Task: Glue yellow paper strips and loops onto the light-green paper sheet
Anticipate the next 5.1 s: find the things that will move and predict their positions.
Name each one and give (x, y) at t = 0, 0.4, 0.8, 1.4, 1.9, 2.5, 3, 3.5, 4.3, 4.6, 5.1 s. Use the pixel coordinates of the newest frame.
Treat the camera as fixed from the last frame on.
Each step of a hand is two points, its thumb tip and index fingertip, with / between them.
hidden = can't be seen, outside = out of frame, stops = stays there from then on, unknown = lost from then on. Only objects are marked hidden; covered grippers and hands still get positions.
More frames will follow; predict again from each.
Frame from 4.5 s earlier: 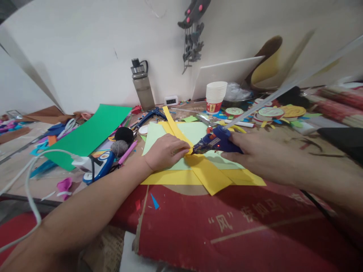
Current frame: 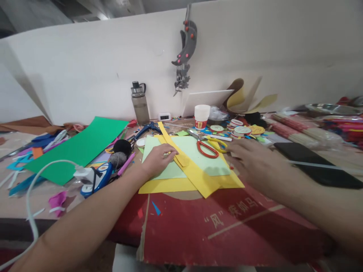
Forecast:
narrow yellow paper strip: (172, 144) (171, 143) (171, 145) (171, 146) (170, 146) (181, 138) (187, 140) (188, 137) (202, 128) (201, 134) (189, 134)
left hand: (176, 152)/(179, 154) (177, 157)/(177, 161) (177, 158)/(177, 161) (171, 152)/(172, 149) (169, 151)/(170, 147) (182, 143)/(184, 146) (184, 144)/(185, 146) (176, 141)/(177, 145) (194, 143)/(190, 150) (191, 146)/(190, 153) (175, 144)/(173, 151)
right hand: (228, 156)/(221, 159) (184, 177)/(177, 169) (185, 179)/(180, 171) (179, 169)/(175, 162) (182, 163)/(180, 164) (189, 140)/(187, 131) (198, 130)/(196, 135) (197, 128)/(197, 131) (197, 128)/(195, 131) (216, 113)/(212, 117) (217, 112)/(217, 119)

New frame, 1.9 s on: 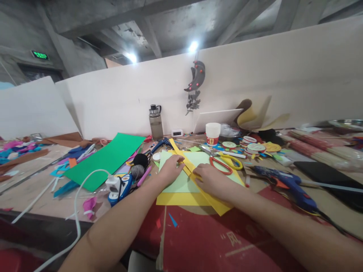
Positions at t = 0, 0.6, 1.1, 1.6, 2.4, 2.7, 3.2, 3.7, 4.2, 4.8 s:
narrow yellow paper strip: (185, 160) (195, 153) (201, 155) (201, 152) (215, 145) (214, 151) (203, 150) (198, 130) (195, 147) (172, 136)
left hand: (183, 164)/(185, 161) (197, 158)/(198, 160) (199, 159)/(199, 161) (190, 156)/(191, 159) (208, 158)/(204, 165) (205, 161)/(205, 168) (190, 158)/(188, 164) (174, 139)/(164, 129) (183, 138)/(189, 146) (191, 147)/(188, 148)
right hand: (197, 177)/(194, 178) (203, 155)/(201, 147) (211, 146)/(209, 151) (210, 145)/(211, 147) (210, 145)/(208, 147) (227, 132)/(224, 135) (228, 131)/(228, 137) (229, 134)/(223, 131) (210, 157)/(197, 153) (200, 160)/(206, 169)

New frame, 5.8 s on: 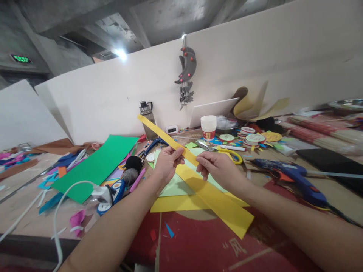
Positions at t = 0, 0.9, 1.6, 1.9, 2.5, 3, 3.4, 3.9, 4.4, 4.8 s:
narrow yellow paper strip: (169, 141) (171, 136) (174, 149) (182, 153) (178, 160) (179, 162) (179, 153) (175, 149) (182, 154) (189, 158)
left hand: (185, 148)/(183, 148) (191, 151)/(191, 153) (174, 141)/(173, 145) (186, 148)/(184, 153) (168, 139)/(167, 143) (158, 136)/(161, 138) (183, 150)/(182, 155) (181, 147)/(180, 151) (178, 148)/(181, 150) (176, 149)/(184, 156)
right hand: (196, 157)/(198, 169) (193, 165)/(199, 173) (189, 165)/(194, 177) (191, 160)/(196, 172) (189, 173)/(199, 180) (187, 174)/(198, 180) (191, 167)/(197, 175) (194, 159)/(193, 170) (195, 161)/(190, 160) (202, 149)/(201, 154)

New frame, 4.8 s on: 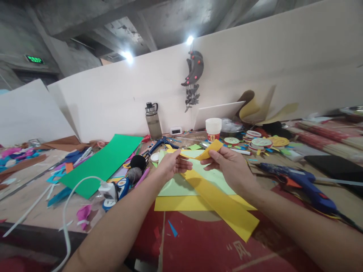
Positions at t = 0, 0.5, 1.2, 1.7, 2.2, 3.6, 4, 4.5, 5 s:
narrow yellow paper strip: (194, 159) (184, 165) (192, 166) (196, 163) (173, 135) (181, 137) (190, 147) (190, 148) (190, 154)
left hand: (181, 149)/(188, 157) (175, 143)/(177, 141) (174, 138)/(185, 146) (198, 155)/(203, 163) (192, 150)/(188, 155) (194, 155)/(195, 151) (195, 155)/(192, 155) (198, 158)/(195, 158) (197, 157)/(194, 153)
right hand: (207, 150)/(206, 155) (201, 163)/(197, 168) (206, 150)/(209, 158) (200, 164)/(195, 164) (198, 166)/(206, 174) (199, 163)/(205, 170) (202, 156)/(200, 161) (201, 163)/(202, 166) (204, 161)/(203, 166)

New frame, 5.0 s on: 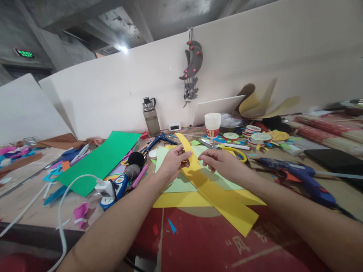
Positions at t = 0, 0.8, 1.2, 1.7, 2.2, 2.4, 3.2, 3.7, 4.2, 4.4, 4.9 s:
narrow yellow paper strip: (188, 150) (177, 139) (170, 134) (165, 130) (166, 131) (166, 131) (175, 135) (173, 134) (170, 133) stops
red-handled scissors: (206, 144) (215, 153) (213, 155) (210, 160) (211, 162) (210, 162) (215, 150) (213, 155) (212, 164) stops
left hand: (195, 152)/(193, 149) (187, 145)/(181, 137) (181, 142)/(172, 133) (176, 140)/(165, 124) (176, 140)/(166, 125) (177, 140)/(167, 125) (188, 149)/(184, 131) (186, 144)/(181, 137) (181, 139)/(176, 135) stops
right hand: (203, 157)/(202, 162) (226, 155)/(224, 146) unknown

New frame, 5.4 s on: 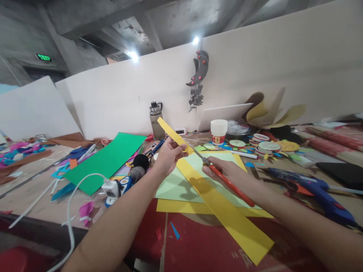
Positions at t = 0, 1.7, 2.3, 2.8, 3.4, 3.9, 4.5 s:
narrow yellow paper strip: (175, 136) (143, 133) (158, 130) (160, 130) (161, 131) (168, 134) (172, 136)
left hand: (189, 145)/(182, 140) (175, 138)/(172, 140) (183, 143)/(182, 144) (185, 145)/(183, 145) (185, 144)/(183, 144) (186, 143)/(184, 146) (183, 140)/(181, 144)

